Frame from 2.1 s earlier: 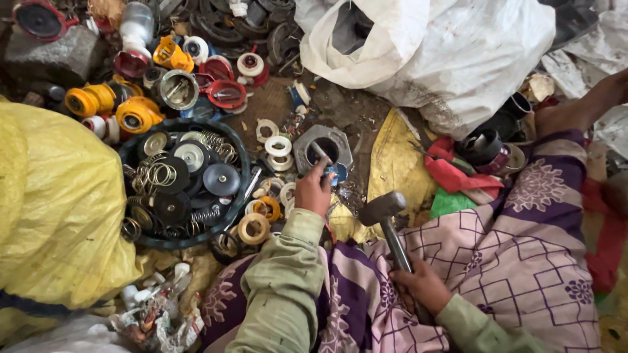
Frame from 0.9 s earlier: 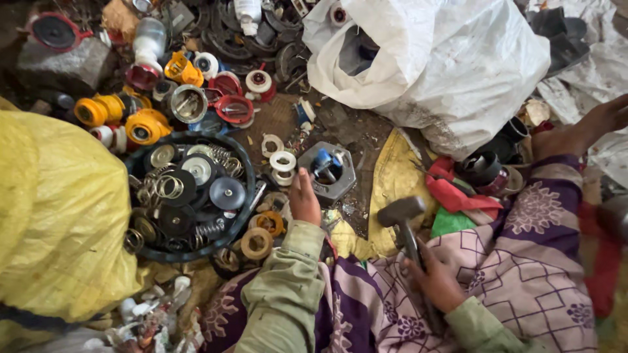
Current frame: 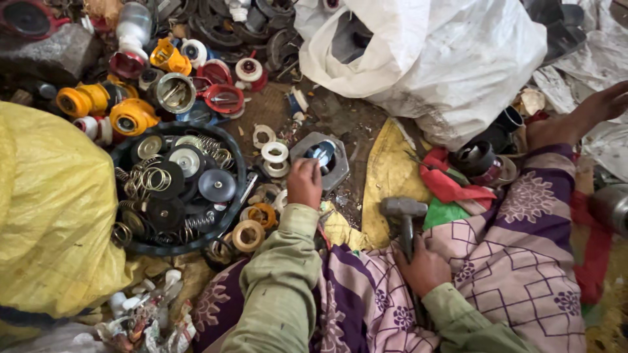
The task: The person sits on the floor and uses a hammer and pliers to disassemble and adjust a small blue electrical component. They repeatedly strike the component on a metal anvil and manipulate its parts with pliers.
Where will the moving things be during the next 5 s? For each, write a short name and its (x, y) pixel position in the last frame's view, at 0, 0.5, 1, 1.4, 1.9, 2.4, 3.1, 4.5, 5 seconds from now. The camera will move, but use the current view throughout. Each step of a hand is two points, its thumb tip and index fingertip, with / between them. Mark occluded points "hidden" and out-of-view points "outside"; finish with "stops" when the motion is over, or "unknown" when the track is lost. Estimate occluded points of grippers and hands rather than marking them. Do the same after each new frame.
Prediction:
metal hammer with dark handle: (406, 229) (403, 229) (404, 231) (430, 209) (355, 200) (410, 238) (387, 239) stops
small blue plastic component: (321, 154) (330, 179) (331, 177) (331, 179) (320, 159) (312, 148) (312, 163) (327, 170) (326, 165)
left hand: (319, 165)/(317, 160) (324, 180)/(320, 175) (329, 182)/(323, 170) (325, 183)/(320, 170) (303, 166)/(291, 155) (303, 162)/(286, 147) (322, 176)/(300, 146) (324, 185)/(325, 159) (337, 178)/(320, 160)
right hand: (396, 251)/(419, 236) (394, 249)/(412, 237) (395, 246)/(395, 251) (411, 246)/(419, 236) (357, 233)/(368, 224) (407, 272)/(418, 253) (398, 272)/(406, 250) stops

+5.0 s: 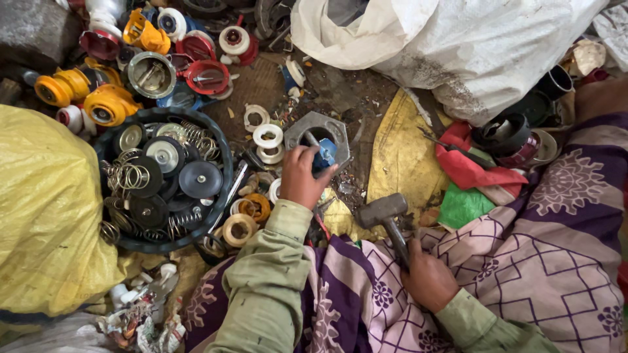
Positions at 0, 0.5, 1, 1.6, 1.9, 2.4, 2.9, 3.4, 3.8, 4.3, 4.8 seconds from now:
small blue plastic component: (324, 154) (316, 150) (320, 156) (329, 161) (328, 163) (330, 163) (306, 143) (325, 146) (328, 145) (330, 145) (322, 143)
left hand: (336, 170)/(317, 149) (312, 164)/(309, 146) (315, 166)/(312, 147) (331, 173)/(325, 151) (331, 179)/(324, 152) (327, 180)/(324, 148) (314, 157)/(298, 136) (328, 164)/(309, 131) (320, 148)/(310, 134) (328, 153)/(322, 151) (310, 140)/(308, 136)
right hand: (403, 268)/(415, 247) (403, 268)/(415, 248) (403, 268)/(414, 249) (402, 267)/(413, 247) (403, 268)/(413, 248) (405, 268)/(415, 250) (403, 268)/(414, 248) (403, 268)/(418, 236) (408, 265)/(419, 239) (414, 264)/(424, 227) (411, 263)/(422, 228)

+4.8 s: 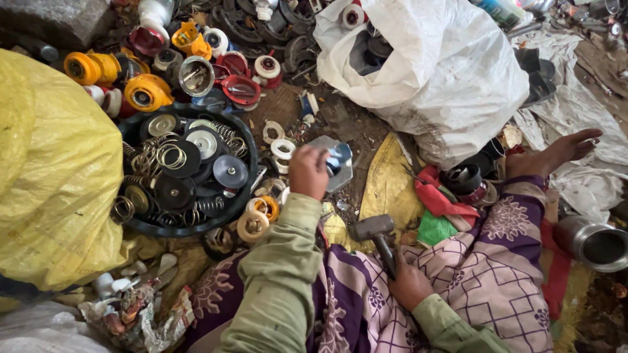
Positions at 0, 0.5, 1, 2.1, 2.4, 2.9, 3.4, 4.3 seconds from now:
small blue plastic component: (336, 158) (334, 161) (334, 157) (343, 172) (341, 172) (341, 172) (322, 158) (334, 172)
left hand: (326, 154)/(325, 151) (324, 164)/(322, 153) (333, 173)/(318, 141) (335, 180)/(332, 169) (337, 184)/(327, 158) (333, 170)/(331, 163) (304, 149)/(311, 155) (330, 184)/(325, 171)

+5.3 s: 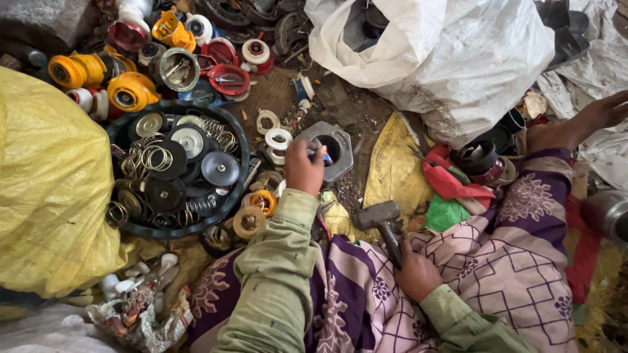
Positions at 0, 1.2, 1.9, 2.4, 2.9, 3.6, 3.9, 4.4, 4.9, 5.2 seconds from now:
small blue plastic component: (318, 155) (318, 157) (312, 149) (322, 155) (323, 152) (336, 169) (337, 169) (328, 159) (334, 167) (335, 170)
left hand: (325, 149)/(314, 148) (302, 145)/(306, 147) (291, 142)/(295, 143) (311, 158)/(302, 154) (329, 169)/(312, 136) (335, 177)/(337, 154) (336, 179)/(338, 160) (327, 171)/(327, 146) (336, 178)/(334, 152) (335, 176)/(337, 154)

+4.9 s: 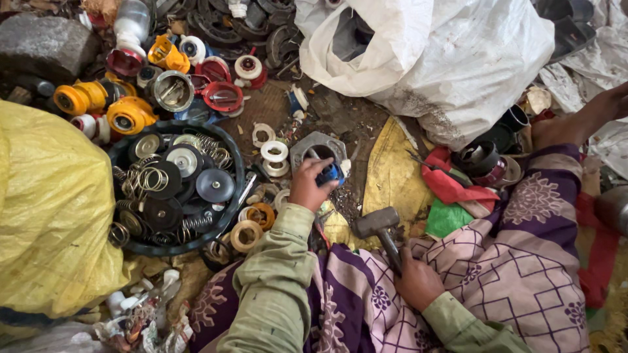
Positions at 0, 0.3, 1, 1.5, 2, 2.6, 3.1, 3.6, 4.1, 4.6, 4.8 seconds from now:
metal hammer with dark handle: (386, 239) (386, 241) (386, 241) (385, 241) (384, 239) (384, 238) (383, 239) (392, 234) (432, 199) (356, 194) (392, 189)
small blue plastic component: (333, 174) (333, 177) (333, 173) (324, 161) (326, 169) (330, 174) (330, 173) (326, 172) (327, 172) (321, 163) (322, 166)
left hand: (336, 185)/(332, 159) (334, 182)/(334, 161) (325, 179)/(327, 152) (329, 167)/(319, 149) (332, 179)/(322, 158) (325, 180)/(326, 160) (329, 175)/(322, 151) (310, 152)/(315, 144) (303, 153)/(308, 142) stops
right hand: (396, 273)/(406, 256) (398, 274)/(405, 257) (397, 273)/(405, 256) (396, 274)/(405, 254) (395, 274)/(407, 240) (395, 272)/(403, 251) (396, 273)/(404, 244) (407, 257)/(424, 246) (429, 217)/(411, 224) (366, 208)/(364, 226) (398, 202)/(387, 217)

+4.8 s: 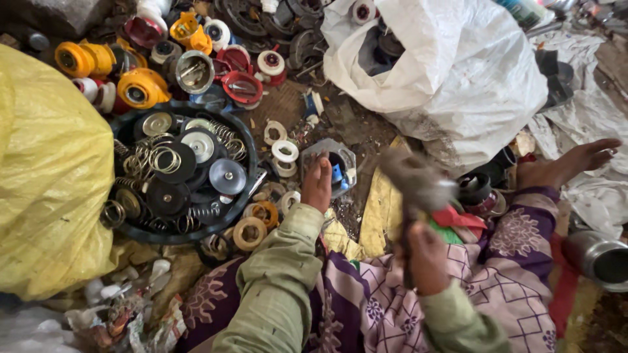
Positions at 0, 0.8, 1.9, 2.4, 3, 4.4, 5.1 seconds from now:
metal hammer with dark handle: (413, 208) (388, 219) (384, 253) stops
small blue plastic component: (338, 175) hidden hidden (397, 224) (389, 236) (390, 260) (399, 260)
left hand: (325, 163)/(326, 151) (322, 161)/(326, 157) (272, 146)/(303, 143) (361, 167)/(370, 174) (381, 211)/(398, 222) (419, 240)/(420, 226) (400, 223)/(414, 244)
right hand: (416, 222)/(401, 235) (391, 236)/(388, 253) (302, 118)/(323, 99) (406, 220)/(389, 206) (424, 256)/(419, 257) (394, 292)/(392, 280) (404, 278)/(407, 279)

